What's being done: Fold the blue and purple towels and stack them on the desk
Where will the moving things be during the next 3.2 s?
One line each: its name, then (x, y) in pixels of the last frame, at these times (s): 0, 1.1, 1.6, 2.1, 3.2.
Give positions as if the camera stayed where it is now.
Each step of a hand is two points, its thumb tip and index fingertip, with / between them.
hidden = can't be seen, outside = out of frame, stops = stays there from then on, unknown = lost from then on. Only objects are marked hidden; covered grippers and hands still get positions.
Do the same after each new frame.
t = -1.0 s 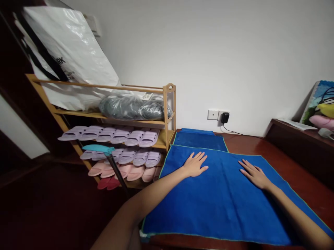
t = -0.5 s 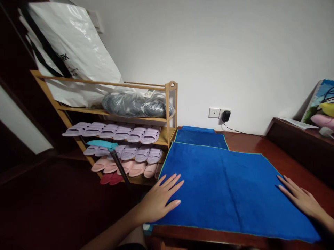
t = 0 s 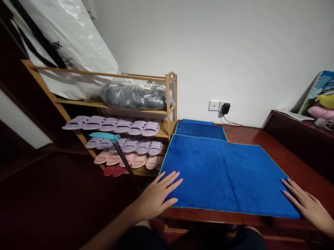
left hand: (176, 200)/(184, 181) (172, 209)/(180, 180) (181, 162)/(179, 150) (180, 163)/(178, 152) (187, 153)/(188, 144)

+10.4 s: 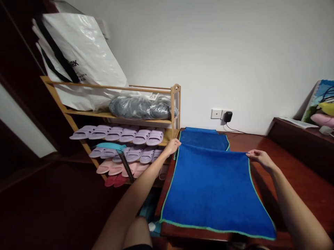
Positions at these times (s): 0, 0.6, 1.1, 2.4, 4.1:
blue towel with green trim: (215, 187) (209, 182) (211, 182) (213, 184) (213, 192)
left hand: (182, 143)/(180, 145) (203, 154)/(203, 146) (192, 156)/(190, 148) (193, 202)/(197, 180) (188, 154)/(183, 152)
right hand: (247, 154)/(248, 156) (214, 154)/(215, 147) (229, 161)/(230, 154) (234, 201)/(230, 180) (239, 162)/(245, 163)

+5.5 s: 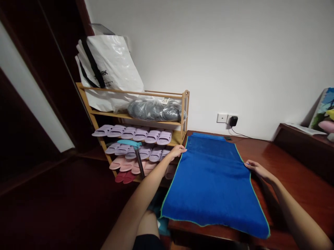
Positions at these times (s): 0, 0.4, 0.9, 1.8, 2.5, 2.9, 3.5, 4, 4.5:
blue towel with green trim: (214, 187) (220, 188) (226, 158) (224, 139) (213, 152) (212, 155) (212, 158) (214, 170) (213, 171)
left hand: (189, 150)/(185, 151) (195, 149)/(190, 149) (184, 118)/(178, 117) (182, 104)/(178, 105) (193, 125)/(194, 125) (194, 128)/(195, 128) (203, 141)/(200, 138) (207, 151)/(203, 146) (201, 148)/(198, 143)
right hand: (245, 164)/(247, 168) (258, 170)/(261, 174) (298, 143)/(302, 141) (287, 120)/(296, 120) (238, 130)/(241, 134) (234, 134)/(236, 137) (222, 145)/(224, 142) (222, 155)/(224, 150) (225, 154)/(227, 149)

